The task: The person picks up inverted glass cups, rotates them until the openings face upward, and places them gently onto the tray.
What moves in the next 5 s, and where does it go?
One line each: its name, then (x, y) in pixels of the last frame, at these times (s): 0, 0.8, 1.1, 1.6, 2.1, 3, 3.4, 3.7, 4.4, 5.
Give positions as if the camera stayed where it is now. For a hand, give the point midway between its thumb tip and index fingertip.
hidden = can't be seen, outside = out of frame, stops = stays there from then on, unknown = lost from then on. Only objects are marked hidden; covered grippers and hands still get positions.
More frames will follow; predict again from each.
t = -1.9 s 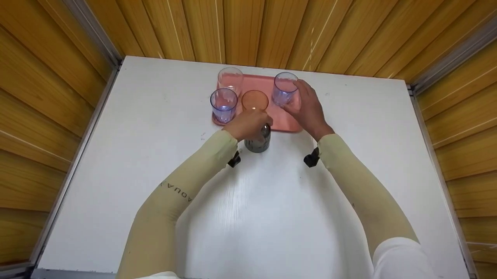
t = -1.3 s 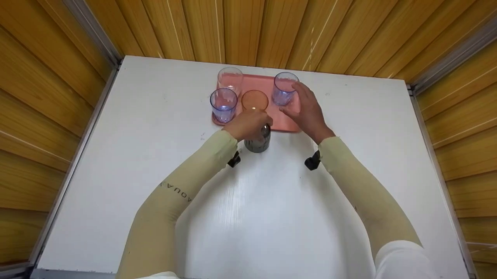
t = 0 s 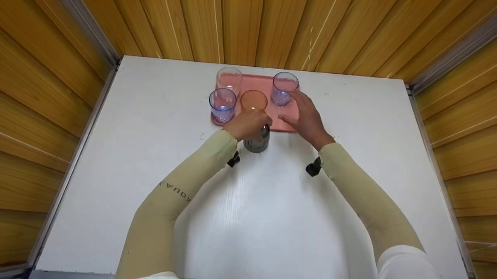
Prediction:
right hand: (288, 106) (285, 113) (285, 115) (284, 117) (284, 119) (283, 127) (281, 129) (281, 132) (276, 136) (272, 137)

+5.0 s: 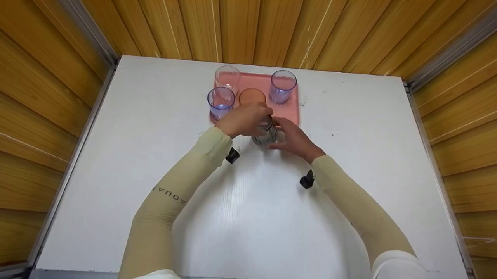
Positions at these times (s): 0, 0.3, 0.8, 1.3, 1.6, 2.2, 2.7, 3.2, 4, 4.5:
smoky gray glass cup: (263, 131) (265, 130) (267, 130) (271, 130) (273, 130) (273, 132) (273, 130) (275, 129) (276, 134) (276, 134)
left hand: (272, 129) (273, 129) (275, 128) (278, 130) (278, 132) (278, 133) (278, 130) (280, 132) (286, 139) (283, 141)
right hand: (271, 135) (271, 134) (273, 134) (274, 133) (274, 132) (276, 134) (276, 135) (279, 134) (280, 139) (279, 138)

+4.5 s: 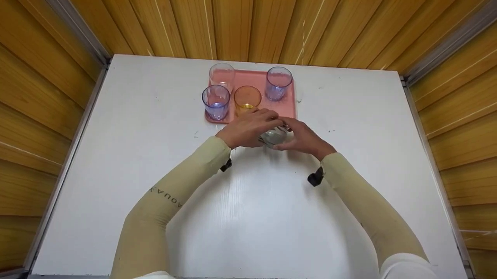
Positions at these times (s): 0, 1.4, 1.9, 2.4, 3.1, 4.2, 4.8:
smoky gray glass cup: (272, 132) (273, 128) (274, 128) (274, 124) (275, 124) (277, 120) (281, 114)
left hand: (280, 138) (281, 133) (282, 133) (282, 129) (282, 128) (283, 125) (284, 119)
right hand: (276, 136) (282, 125) (283, 124) (286, 119) (283, 120) (286, 115) (283, 110)

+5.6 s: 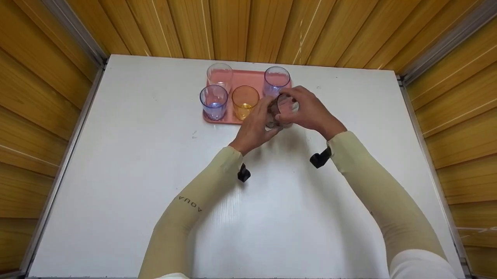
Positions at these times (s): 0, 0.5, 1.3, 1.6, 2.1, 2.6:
left hand: (284, 115) (281, 117) (273, 124) (271, 124) stops

